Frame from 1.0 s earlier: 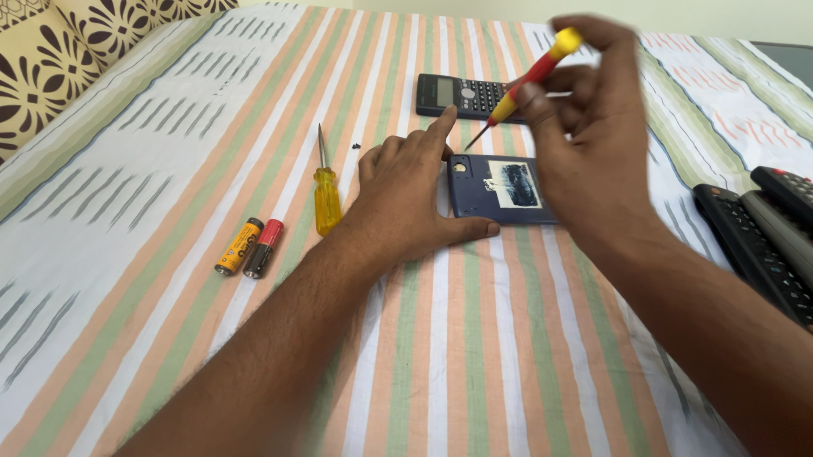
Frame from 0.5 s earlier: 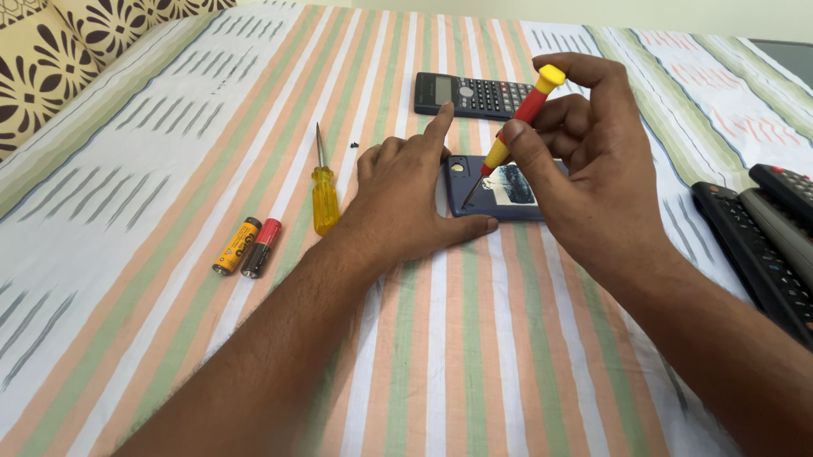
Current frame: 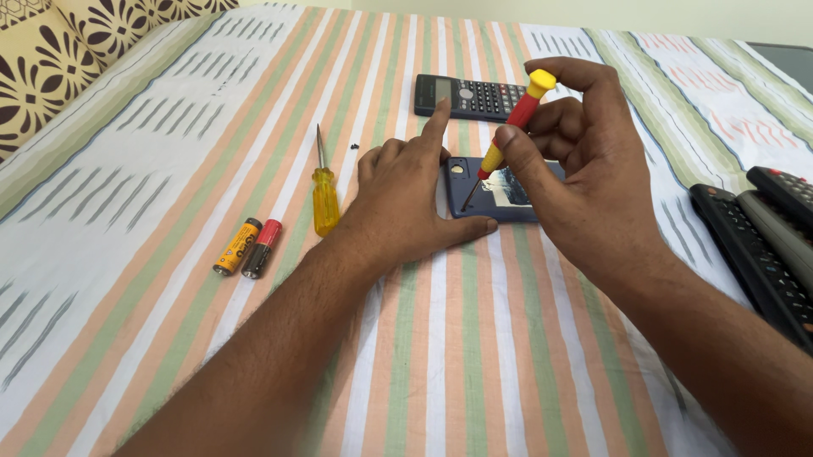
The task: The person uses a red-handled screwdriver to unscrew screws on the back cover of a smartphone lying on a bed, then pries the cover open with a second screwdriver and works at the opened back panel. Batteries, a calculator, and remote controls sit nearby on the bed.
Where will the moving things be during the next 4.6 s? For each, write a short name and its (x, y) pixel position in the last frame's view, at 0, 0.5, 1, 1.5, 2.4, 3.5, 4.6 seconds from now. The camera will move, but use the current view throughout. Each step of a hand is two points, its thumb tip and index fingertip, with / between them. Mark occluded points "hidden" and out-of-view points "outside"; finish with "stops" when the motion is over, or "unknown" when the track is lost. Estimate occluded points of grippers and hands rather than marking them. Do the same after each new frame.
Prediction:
silver calculator with blue back: (521, 190) (519, 188) (519, 187) (518, 187) (517, 157) (505, 143) (517, 212)
red and yellow screwdriver: (506, 135) (500, 134) (506, 131) (504, 131) (610, 206) hidden (379, 109)
left hand: (490, 236)/(437, 106) (492, 234)/(436, 103) (488, 228)/(438, 95) (487, 227)/(438, 100) (473, 127)/(439, 158) (461, 140)/(447, 100) (489, 180)/(495, 148)
right hand: (508, 140)/(532, 73) (500, 144)/(520, 75) (502, 139)/(529, 71) (501, 134)/(527, 64) (618, 180)/(608, 165) (557, 148)/(527, 155) (365, 72)/(377, 86)

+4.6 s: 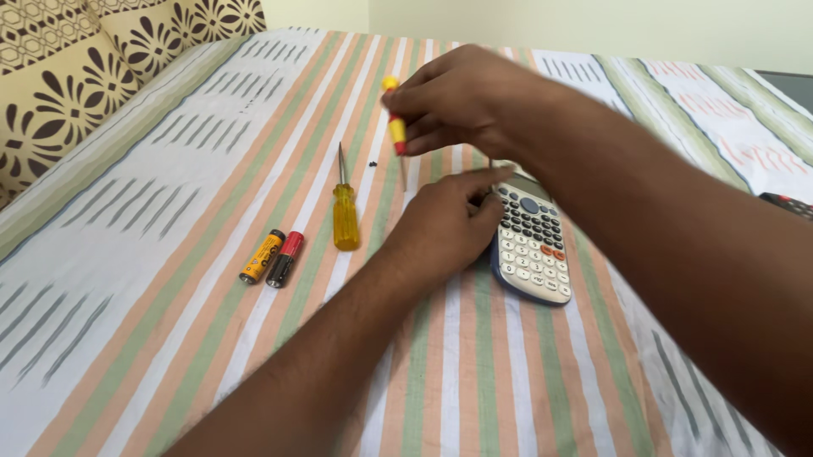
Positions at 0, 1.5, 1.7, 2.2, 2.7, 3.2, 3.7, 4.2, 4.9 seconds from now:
silver calculator with blue back: (528, 234) (522, 242) (509, 218) (512, 182) (500, 169) (501, 171) (464, 167) (489, 156) (462, 158)
red and yellow screwdriver: (398, 132) (365, 190) stops
yellow flathead screwdriver: (344, 199) (415, 101) (534, 138) (604, 186) (576, 205) (568, 202) (568, 207) (616, 200) (580, 172)
left hand: (501, 202)/(507, 171) (491, 197)/(485, 171) (479, 190)/(465, 147) (466, 169)/(461, 146) (525, 159)/(515, 158) (518, 177)/(494, 154) (469, 139)/(497, 139) (488, 137)/(468, 135) (480, 140)/(432, 115)
right hand: (384, 97)/(395, 109) (431, 101)/(399, 84) (547, 139)/(523, 127) (560, 173)/(547, 210) (534, 211)/(506, 199) (533, 204)/(510, 195) (530, 204)/(518, 230) (543, 211)/(554, 199) (599, 175)/(560, 164)

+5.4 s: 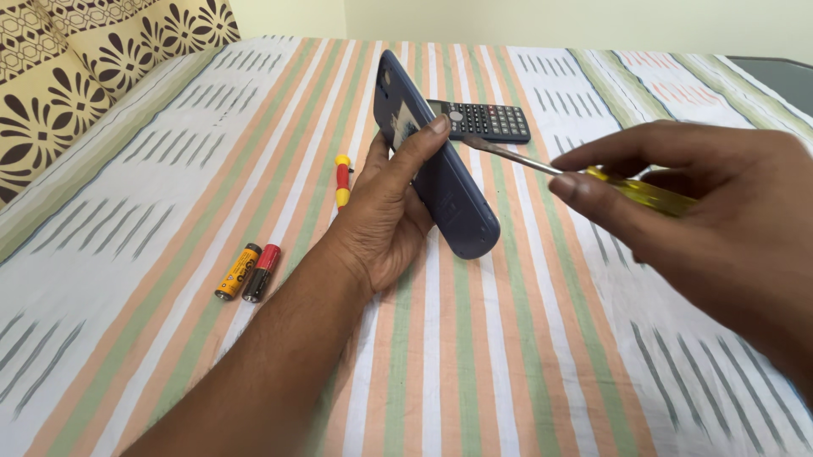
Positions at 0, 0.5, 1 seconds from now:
silver calculator with blue back: (433, 157) (431, 152) (468, 218)
yellow flathead screwdriver: (597, 180) (655, 252) (605, 326)
left hand: (442, 128)/(416, 122) (447, 133)/(408, 119) (513, 230)/(465, 155)
right hand: (577, 194)/(580, 173) (628, 265)/(628, 242) (581, 320)/(576, 317)

